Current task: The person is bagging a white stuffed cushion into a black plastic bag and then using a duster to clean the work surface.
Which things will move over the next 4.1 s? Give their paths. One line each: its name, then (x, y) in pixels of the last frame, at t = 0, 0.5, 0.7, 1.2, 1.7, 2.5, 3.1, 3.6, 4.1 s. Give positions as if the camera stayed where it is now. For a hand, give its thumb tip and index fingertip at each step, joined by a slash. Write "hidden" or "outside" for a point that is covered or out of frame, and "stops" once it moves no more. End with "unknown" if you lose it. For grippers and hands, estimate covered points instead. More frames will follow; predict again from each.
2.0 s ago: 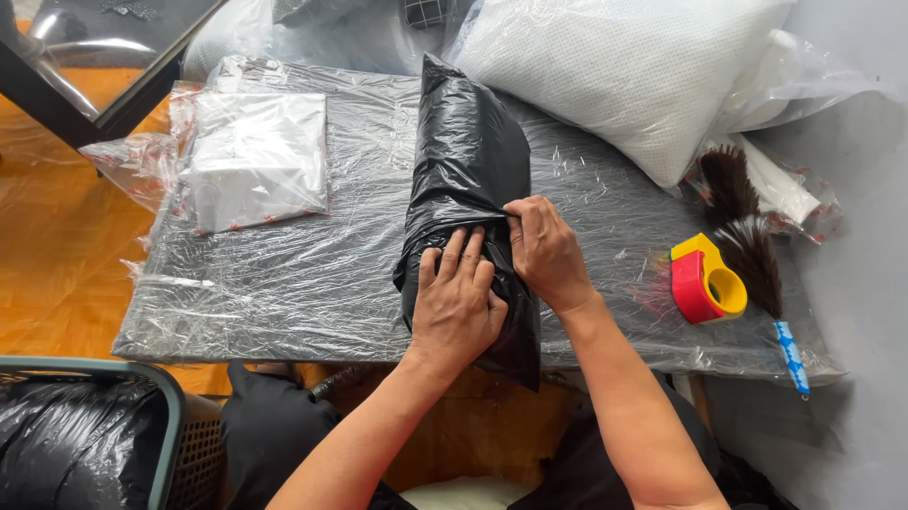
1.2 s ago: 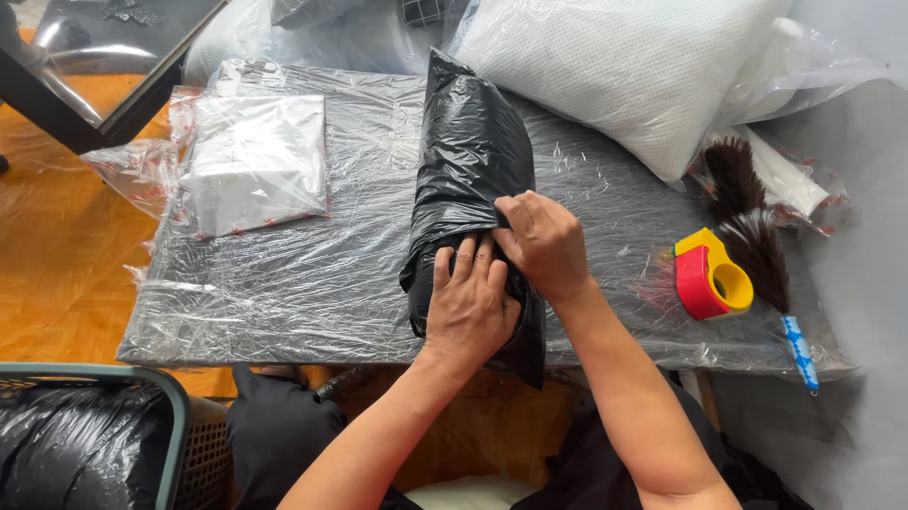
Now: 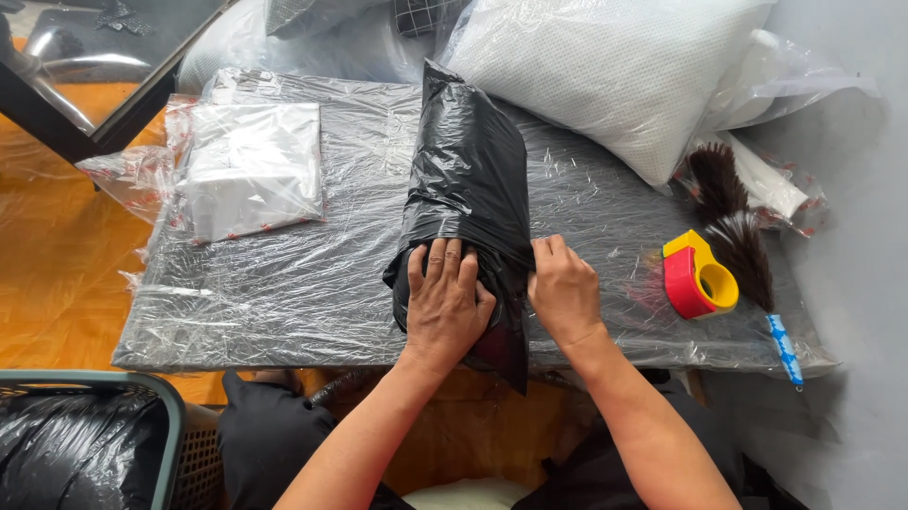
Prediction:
black plastic-wrapped cushion: (465, 224) (456, 225) (453, 226) (444, 221) (442, 221) (438, 224) (430, 227) stops
left hand: (477, 283)/(470, 251) (475, 280)/(462, 250) (463, 276)/(446, 238) (434, 277)/(418, 245) (436, 273)/(386, 227) (494, 346)/(478, 307) (518, 328)/(487, 282) (514, 330)/(484, 284) (499, 315)/(479, 266)
right hand: (543, 266)/(539, 252) (503, 247)/(492, 233) (484, 264)/(473, 254) (490, 259)/(523, 222) (459, 345)/(491, 255) (505, 275)/(504, 257) (485, 263)/(485, 262) (487, 259)/(488, 260) (490, 247)/(490, 247)

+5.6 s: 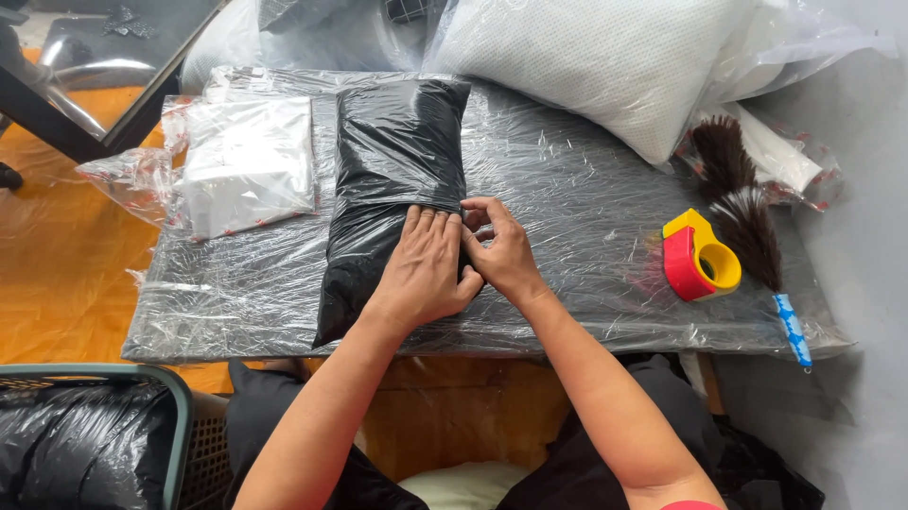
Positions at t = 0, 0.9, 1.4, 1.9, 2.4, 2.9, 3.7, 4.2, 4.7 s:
black plastic-wrapped cushion: (399, 201) (401, 202) (412, 204) (410, 201) (417, 198) (425, 196) (425, 189) (427, 204) (424, 210)
left hand: (469, 278)/(452, 219) (360, 242)/(356, 222) (393, 247)/(389, 236) (385, 246)/(382, 232) (377, 248)/(374, 234) (362, 237)/(364, 226) (358, 244)/(358, 237) (337, 241)/(335, 237) (299, 221)/(313, 206)
right hand: (456, 229)/(461, 205) (470, 226)/(476, 228) (454, 225)/(450, 219) (462, 227)/(459, 223) (466, 230)/(465, 228) (470, 237)/(465, 225) (493, 251)/(491, 243) (493, 292)/(486, 272) (771, 308)/(794, 291)

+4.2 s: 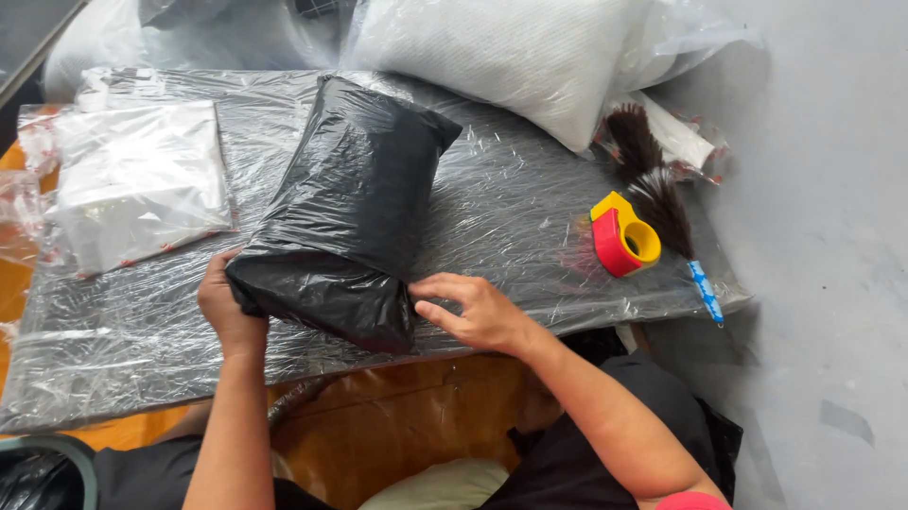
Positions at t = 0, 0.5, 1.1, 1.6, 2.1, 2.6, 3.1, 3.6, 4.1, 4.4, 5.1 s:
black plastic-wrapped cushion: (349, 213) (345, 218) (339, 219) (332, 217) (341, 213) (349, 231) (380, 225) (384, 209) (391, 219) (411, 229) (480, 252)
feather duster with blue handle: (660, 207) (655, 201) (503, 165) (397, 216) (380, 225) (455, 160) (472, 142) (458, 176) (443, 192) (521, 166) (493, 216)
left hand: (254, 263)/(250, 260) (203, 248)/(219, 228) (253, 249)/(240, 218) (251, 243)/(241, 220) (255, 245)/(244, 226) (186, 251)/(250, 225) (279, 239)/(296, 269) (315, 250)/(304, 232) (338, 264)/(319, 225) (377, 299)/(339, 249) (480, 358)/(468, 302)
right hand: (429, 293)/(420, 274) (675, 268)/(690, 251) (549, 260)/(549, 244) (492, 290)/(480, 266) (488, 277)/(482, 258) (537, 234)/(542, 222) (508, 240)/(502, 269) (443, 251)/(439, 272) (532, 272)/(519, 244) (593, 261)/(597, 231) (627, 244)/(636, 227)

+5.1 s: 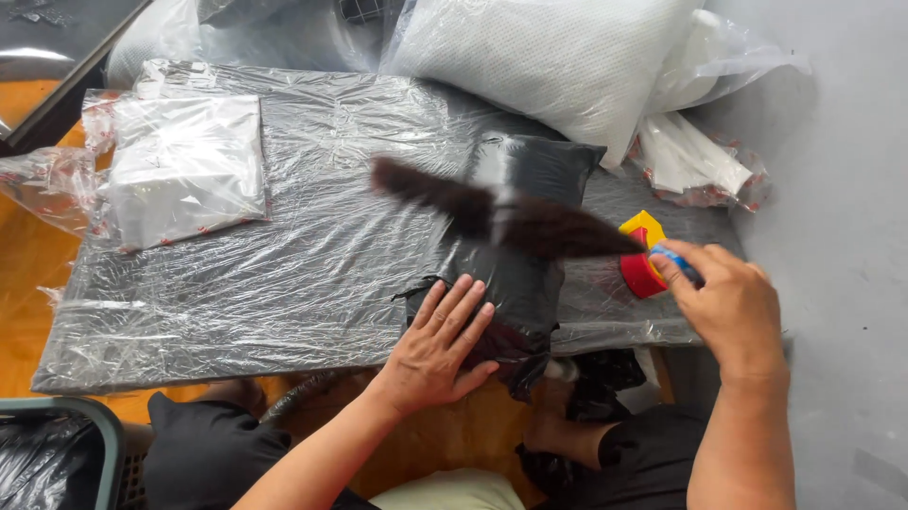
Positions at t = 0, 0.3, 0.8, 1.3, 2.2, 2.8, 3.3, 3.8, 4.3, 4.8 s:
black plastic-wrapped cushion: (508, 258) (518, 253) (507, 250) (422, 206) (320, 179) (338, 175) (376, 181) (407, 177) (446, 204) (440, 209)
feather duster with blue handle: (525, 224) (494, 283) (636, 163) (615, 137) (483, 188) (530, 224) (490, 325) (345, 314) (456, 215) (715, 222)
left hand: (496, 363)/(491, 305) (511, 372)/(520, 324) (498, 348)/(494, 303) (363, 275)/(337, 237) (176, 217)/(219, 195) (209, 203)/(226, 197) (254, 223)/(253, 189) (355, 280)/(361, 245) (381, 299)/(372, 232) (383, 283)/(375, 228)
right hand: (657, 267)/(667, 251) (644, 278)/(659, 258) (702, 234)/(717, 238) (665, 239)/(669, 245) (504, 292)/(508, 279) (518, 284)/(506, 292) (484, 441)/(461, 443) (521, 387)/(493, 344) (586, 320)/(577, 283) (737, 302)/(752, 287)

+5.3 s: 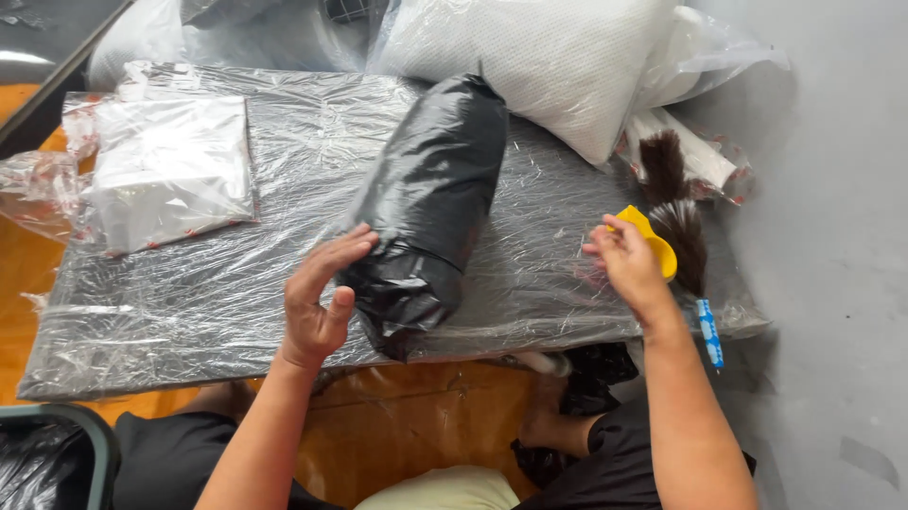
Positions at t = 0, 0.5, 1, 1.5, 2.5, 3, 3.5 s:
black plastic-wrapped cushion: (428, 215) (470, 251) (484, 258) (428, 214) outside outside outside
left hand: (348, 291)/(375, 243) (342, 225)/(379, 235) (397, 250)/(415, 250) (285, 276)/(327, 252) outside outside outside
right hand: (606, 231)/(611, 220) (552, 217)/(523, 231) (542, 252)/(511, 249) (548, 194)/(513, 198) (449, 275)/(457, 241) (444, 287)/(455, 244) (409, 305)/(418, 269)

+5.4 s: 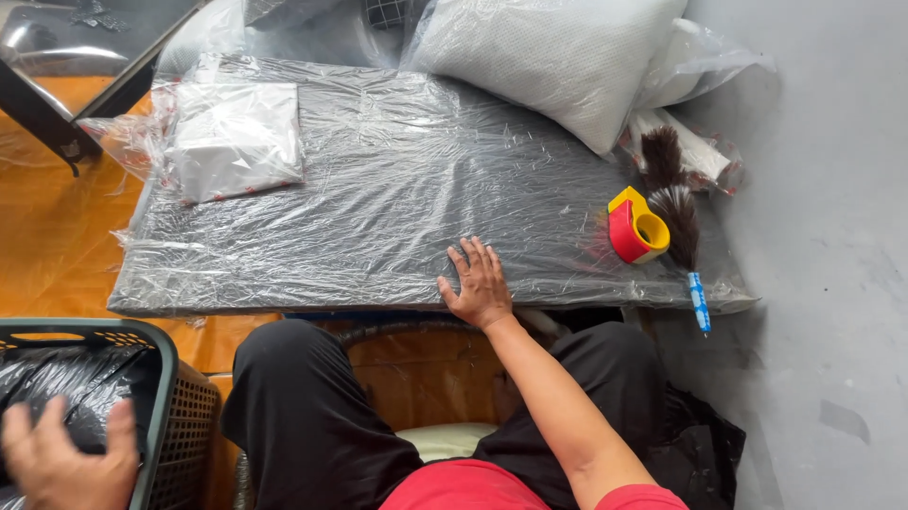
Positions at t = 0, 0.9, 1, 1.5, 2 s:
left hand: (125, 404)/(60, 405) (378, 290)/(347, 272) (406, 273)/(372, 251) (415, 254)/(386, 236) (415, 259)/(388, 236)
right hand: (441, 279)/(452, 248) (507, 259)/(513, 243) (517, 237)/(525, 223) (590, 145)/(609, 155) (610, 122)/(613, 154)

